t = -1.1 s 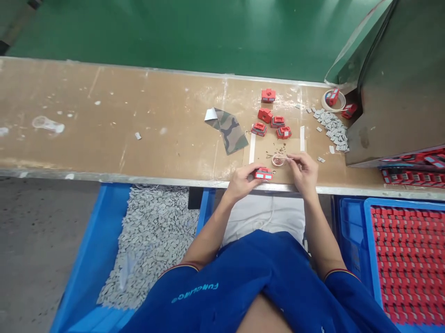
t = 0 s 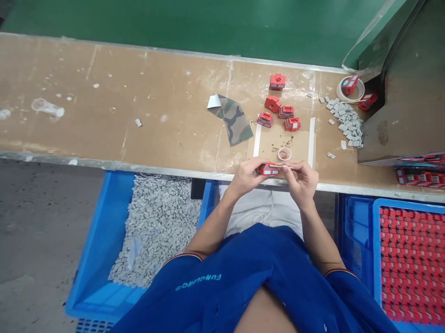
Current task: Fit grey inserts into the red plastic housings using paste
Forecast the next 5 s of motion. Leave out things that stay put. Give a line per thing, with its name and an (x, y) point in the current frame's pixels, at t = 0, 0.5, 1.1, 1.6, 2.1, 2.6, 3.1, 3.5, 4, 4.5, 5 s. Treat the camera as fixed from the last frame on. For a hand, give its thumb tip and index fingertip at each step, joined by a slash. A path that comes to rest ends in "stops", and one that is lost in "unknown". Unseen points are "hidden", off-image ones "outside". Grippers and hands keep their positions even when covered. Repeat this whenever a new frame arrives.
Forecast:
red plastic housing: (268, 169) (269, 169) (266, 168) (264, 168) (264, 168) (264, 170) (264, 177) (265, 177) (264, 178) (267, 170) (264, 166)
thin paste applicator stick: (280, 166) (282, 165) (288, 156) stops
small grey insert: hidden hidden hidden hidden (317, 131) (315, 135) (273, 174) (270, 173) hidden hidden hidden
left hand: (274, 174)/(272, 166) (274, 174)/(272, 166) (271, 175)/(271, 162) (268, 174)/(270, 159) (267, 176)/(268, 159) (267, 177)/(270, 162) (266, 184)/(271, 168) (268, 183)/(272, 169) (267, 179)/(272, 172) (266, 177)/(270, 160) (266, 174)/(268, 160)
right hand: (283, 168)/(284, 169) (289, 167)/(289, 168) (334, 140)/(327, 139) (330, 125)/(324, 124) (322, 135)/(314, 133) (317, 136)/(315, 135) (273, 177)/(273, 176) (272, 174)/(269, 175) (272, 178)/(265, 180) (274, 173)/(270, 173) (272, 172)/(267, 173)

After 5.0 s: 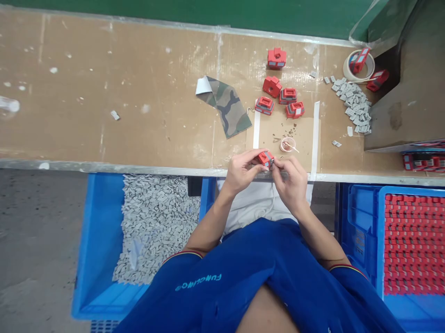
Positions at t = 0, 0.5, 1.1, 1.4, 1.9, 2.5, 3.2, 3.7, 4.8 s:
red plastic housing: (266, 159) (266, 160) (265, 159) (263, 160) (263, 159) (255, 157) (273, 169) (296, 182) (292, 182)
left hand: (268, 168)/(269, 152) (267, 168)/(272, 153) (266, 169)/(270, 152) (265, 170)/(269, 155) (264, 169)/(267, 152) (252, 156)/(258, 145) (269, 176)/(274, 158) (287, 187)/(287, 181) (298, 195)/(301, 171)
right hand: (275, 165)/(270, 166) (272, 165)/(268, 166) (270, 167)/(268, 169) (269, 167)/(271, 174) (268, 168)/(271, 173) (263, 169)/(258, 159) (270, 183)/(280, 167) (292, 191)/(303, 172) (301, 189)/(299, 185)

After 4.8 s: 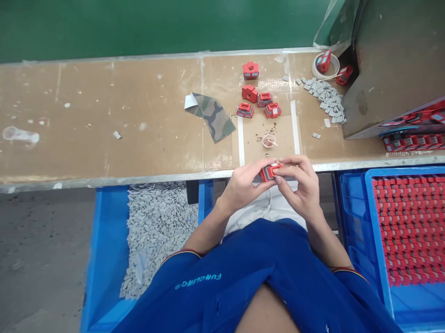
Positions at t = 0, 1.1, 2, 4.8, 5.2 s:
red plastic housing: (270, 172) (367, 154) (382, 150) hidden hidden
red plastic housing: (245, 110) (252, 104) (240, 142) (235, 144) (236, 145)
left hand: (279, 184)/(277, 161) (263, 123)/(264, 102) (246, 144)/(240, 136) (242, 144)/(233, 133) (242, 145)/(237, 135)
right hand: (278, 177)/(275, 173) (367, 160)/(366, 163) (375, 155)/(380, 151) outside (394, 145)/(442, 127)

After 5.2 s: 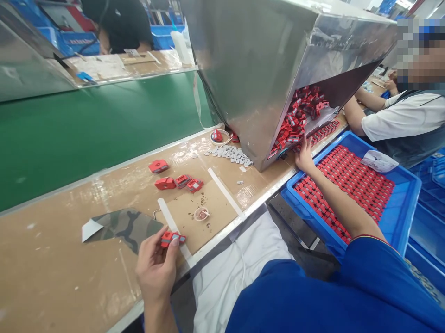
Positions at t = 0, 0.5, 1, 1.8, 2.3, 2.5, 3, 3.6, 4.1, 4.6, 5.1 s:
red plastic housing: (172, 240) (171, 243) (171, 240) (176, 245) (190, 239) stops
thin paste applicator stick: (204, 215) (204, 215) (204, 215) (204, 215) (201, 209) (205, 208) (199, 226) (202, 218) stops
left hand: (176, 238)/(168, 229) (176, 239)/(166, 235) (184, 238)/(177, 221) (171, 246)/(182, 233) (196, 243)/(191, 234) stops
right hand: (292, 156)/(302, 136) (299, 146)/(311, 126) unknown

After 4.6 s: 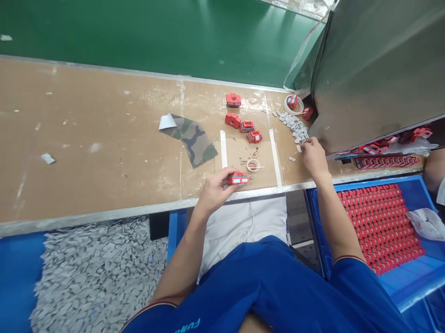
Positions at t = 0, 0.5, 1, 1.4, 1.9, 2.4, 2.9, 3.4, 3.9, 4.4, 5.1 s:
red plastic housing: (238, 179) (237, 179) (239, 181) (238, 185) (238, 185) (240, 188) (242, 193) (242, 186) (243, 189) (241, 186) (240, 185)
small grey insert: hidden hidden (278, 164) (244, 180) hidden hidden hidden hidden hidden hidden hidden
left hand: (243, 185)/(240, 176) (242, 185)/(240, 176) (240, 187)/(243, 172) (242, 191)/(242, 178) (240, 189)/(243, 180) (240, 189)/(243, 181) (244, 195)/(248, 187) (245, 197)/(246, 180) (243, 197)/(248, 183) (243, 196)/(246, 180) (240, 194)/(244, 179)
right hand: (305, 149)/(297, 149) (301, 147)/(297, 150) (279, 161)/(275, 160) (246, 179)/(242, 180) (247, 182)/(243, 187) (246, 185)/(244, 185) (248, 191)/(250, 198) (248, 190)/(247, 191) (248, 192)/(246, 195) (247, 192)/(246, 195) (246, 192)/(249, 198)

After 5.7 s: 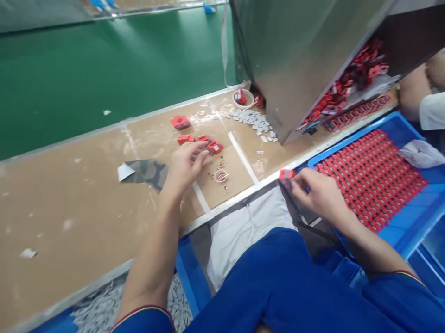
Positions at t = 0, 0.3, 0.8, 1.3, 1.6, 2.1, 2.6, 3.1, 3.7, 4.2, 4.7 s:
red plastic housing: (286, 177) (322, 133) hidden hidden hidden hidden hidden hidden hidden hidden hidden
red plastic housing: (215, 147) (215, 148) (175, 191) (202, 191) (196, 196) (204, 203) (216, 197) stops
thin paste applicator stick: (225, 176) (225, 176) (225, 176) (225, 176) (226, 176) (220, 171) (220, 188) (217, 191) (225, 177) stops
left hand: (210, 156)/(212, 149) (217, 152)/(214, 146) (188, 190)/(173, 180) (202, 195)/(204, 178) (197, 201)/(194, 186) (209, 211)/(206, 192) (224, 202)/(220, 193) (224, 202)/(221, 194) (222, 203)/(218, 192) stops
right hand: (291, 182)/(294, 186) (327, 139)/(326, 139) (329, 128)/(328, 127) (271, 162)/(270, 157) (227, 178)/(224, 172) (224, 168)/(228, 169) (222, 186)/(225, 186) (218, 193)/(221, 193) (231, 168)/(226, 160) (260, 136)/(257, 139) (251, 150)/(252, 152)

